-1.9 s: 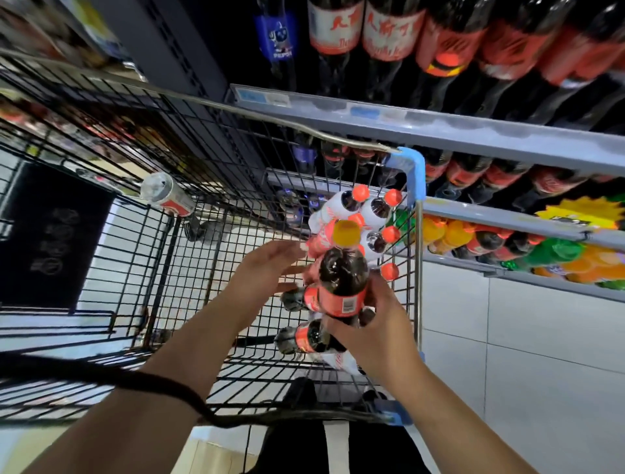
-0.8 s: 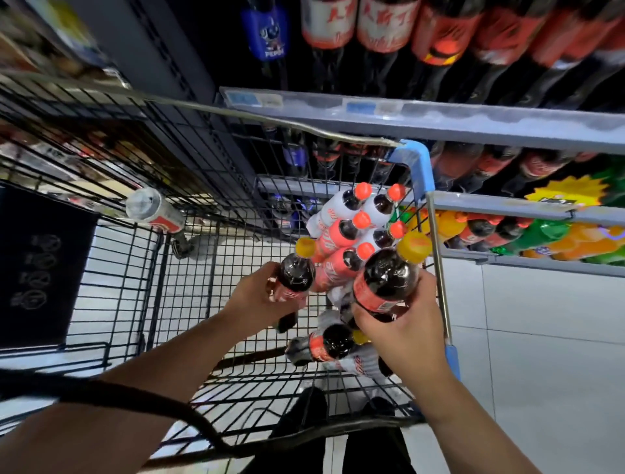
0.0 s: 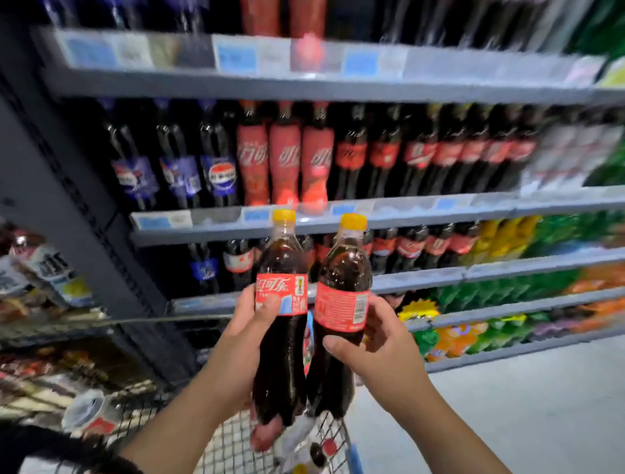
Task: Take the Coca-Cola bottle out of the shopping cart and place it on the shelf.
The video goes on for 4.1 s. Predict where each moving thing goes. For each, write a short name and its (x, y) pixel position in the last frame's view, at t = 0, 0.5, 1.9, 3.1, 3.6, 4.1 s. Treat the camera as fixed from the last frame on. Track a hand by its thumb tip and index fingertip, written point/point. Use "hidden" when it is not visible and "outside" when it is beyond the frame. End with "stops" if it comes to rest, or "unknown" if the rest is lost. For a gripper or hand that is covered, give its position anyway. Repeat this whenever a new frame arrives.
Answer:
yellow-capped Coca-Cola bottle: (340, 318) (565, 221) outside outside outside outside
yellow-capped Coca-Cola bottle: (281, 315) (511, 211) outside outside outside outside
left hand: (280, 302)/(280, 278) (513, 247)/(468, 184) outside (522, 17)/outside (498, 34)/(480, 7) (493, 37)/(478, 8)
right hand: (324, 346)/(338, 307) (542, 250)/(531, 218) outside (524, 21)/outside (520, 29)/(534, 12) (515, 34)/(526, 19)

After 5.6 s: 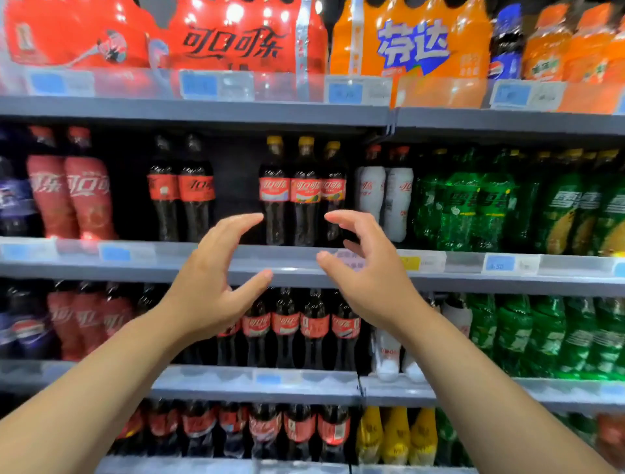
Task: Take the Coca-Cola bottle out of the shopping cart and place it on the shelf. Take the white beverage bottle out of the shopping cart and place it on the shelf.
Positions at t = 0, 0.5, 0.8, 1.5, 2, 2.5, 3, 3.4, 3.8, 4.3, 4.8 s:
yellow-capped Coca-Cola bottle: hidden hidden outside outside outside outside outside outside outside outside (199, 295)
left hand: (269, 272)/(264, 219) (74, 463)/(72, 392) outside outside outside outside outside outside outside outside (136, 326)/(150, 281)
right hand: (321, 250)/(323, 218) (212, 410)/(209, 347) outside outside outside outside outside outside outside outside (173, 345)/(196, 311)

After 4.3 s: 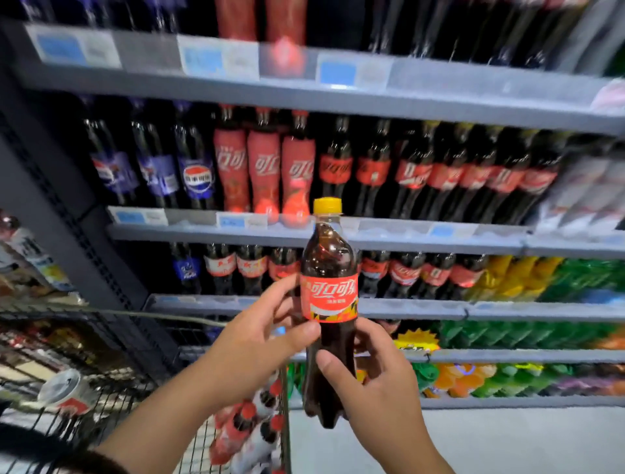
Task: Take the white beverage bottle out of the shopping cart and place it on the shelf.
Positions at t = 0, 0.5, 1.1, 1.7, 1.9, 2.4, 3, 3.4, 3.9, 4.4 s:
yellow-capped Coca-Cola bottle: (329, 308) (604, 103) outside (587, 13) (582, 14) (579, 13) (579, 13) hidden hidden hidden
left hand: (319, 327)/(316, 274) (511, 142)/(504, 90) (543, 16)/outside (517, 31)/(514, 10) (510, 35)/(499, 28) (521, 18)/outside (403, 191)/(395, 165) (251, 429)/(231, 399) (202, 422)/(192, 399) (249, 391)/(241, 375)
right hand: (326, 361)/(340, 317) (561, 164)/(591, 126) outside (572, 46)/(579, 36) (567, 49)/(577, 33) (620, 33)/outside (535, 137)/(524, 108) (366, 314)/(349, 280) (243, 398)/(247, 368) (251, 402)/(255, 379)

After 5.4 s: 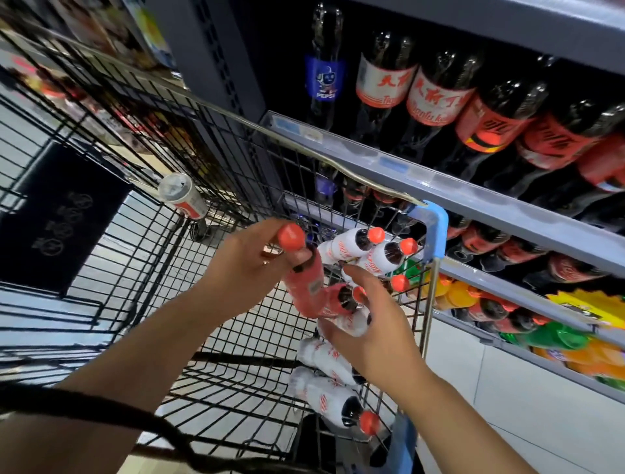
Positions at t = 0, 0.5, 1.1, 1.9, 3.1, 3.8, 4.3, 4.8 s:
pink Coca-Cola bottle: (304, 277) (337, 299) (403, 306) (438, 309) hidden hidden hidden hidden
pink Coca-Cola bottle: (335, 300) (335, 300) (335, 300) (311, 263) hidden hidden hidden hidden
left hand: (308, 250)/(304, 232) (355, 233)/(318, 242) (330, 316)/(333, 274) (332, 292)/(325, 254) unknown
right hand: (319, 321)/(337, 269) (311, 328)/(339, 276) (368, 337)/(394, 295) (381, 335)/(430, 286) unknown

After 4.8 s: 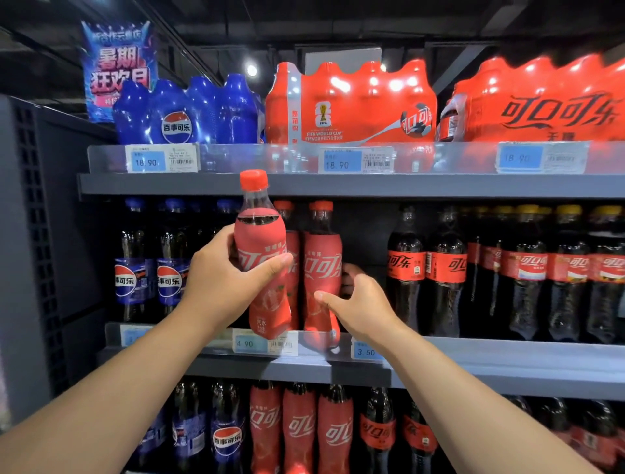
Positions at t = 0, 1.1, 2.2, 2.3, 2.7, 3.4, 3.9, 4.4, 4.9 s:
pink Coca-Cola bottle: (263, 257) (284, 268) (354, 256) (343, 269) (348, 268) (347, 267) (347, 268) (335, 284) hidden
left hand: (287, 256)/(265, 236) (317, 266)/(293, 242) (291, 292)/(259, 273) (292, 296)/(260, 277) (289, 298)/(266, 284) (283, 298)/(264, 287) (290, 298)/(265, 274) (239, 384)/(233, 348) outside
right hand: (315, 293)/(334, 266) (306, 315)/(309, 269) (345, 289)/(346, 273) (340, 301)/(340, 287) (350, 291)/(358, 303) (341, 296)/(357, 281) (345, 303)/(363, 289) (321, 398)/(327, 360) outside

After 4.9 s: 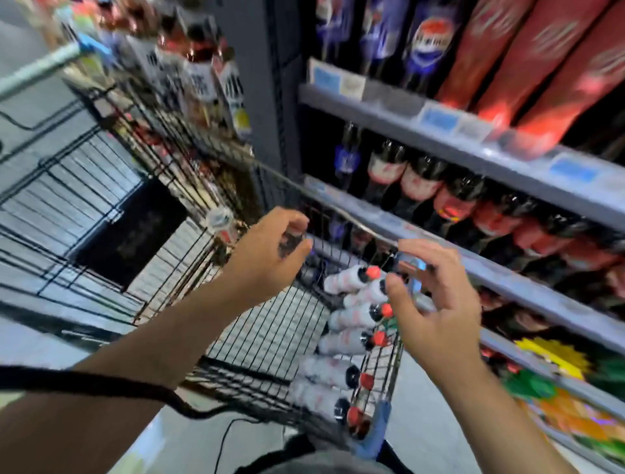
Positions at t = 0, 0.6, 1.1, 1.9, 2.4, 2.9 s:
white bottle with red cap: (350, 280) (356, 276) (358, 277) (369, 311) (387, 302) (394, 298)
left hand: (307, 239)/(305, 223) (351, 292)/(353, 271) (364, 275)/(356, 276) (353, 258)/(355, 250) unknown
right hand: (396, 270)/(400, 249) (371, 330)/(381, 315) (376, 329)/(387, 312) (351, 329)/(376, 309) (364, 316)/(387, 303) (368, 312)/(394, 296)

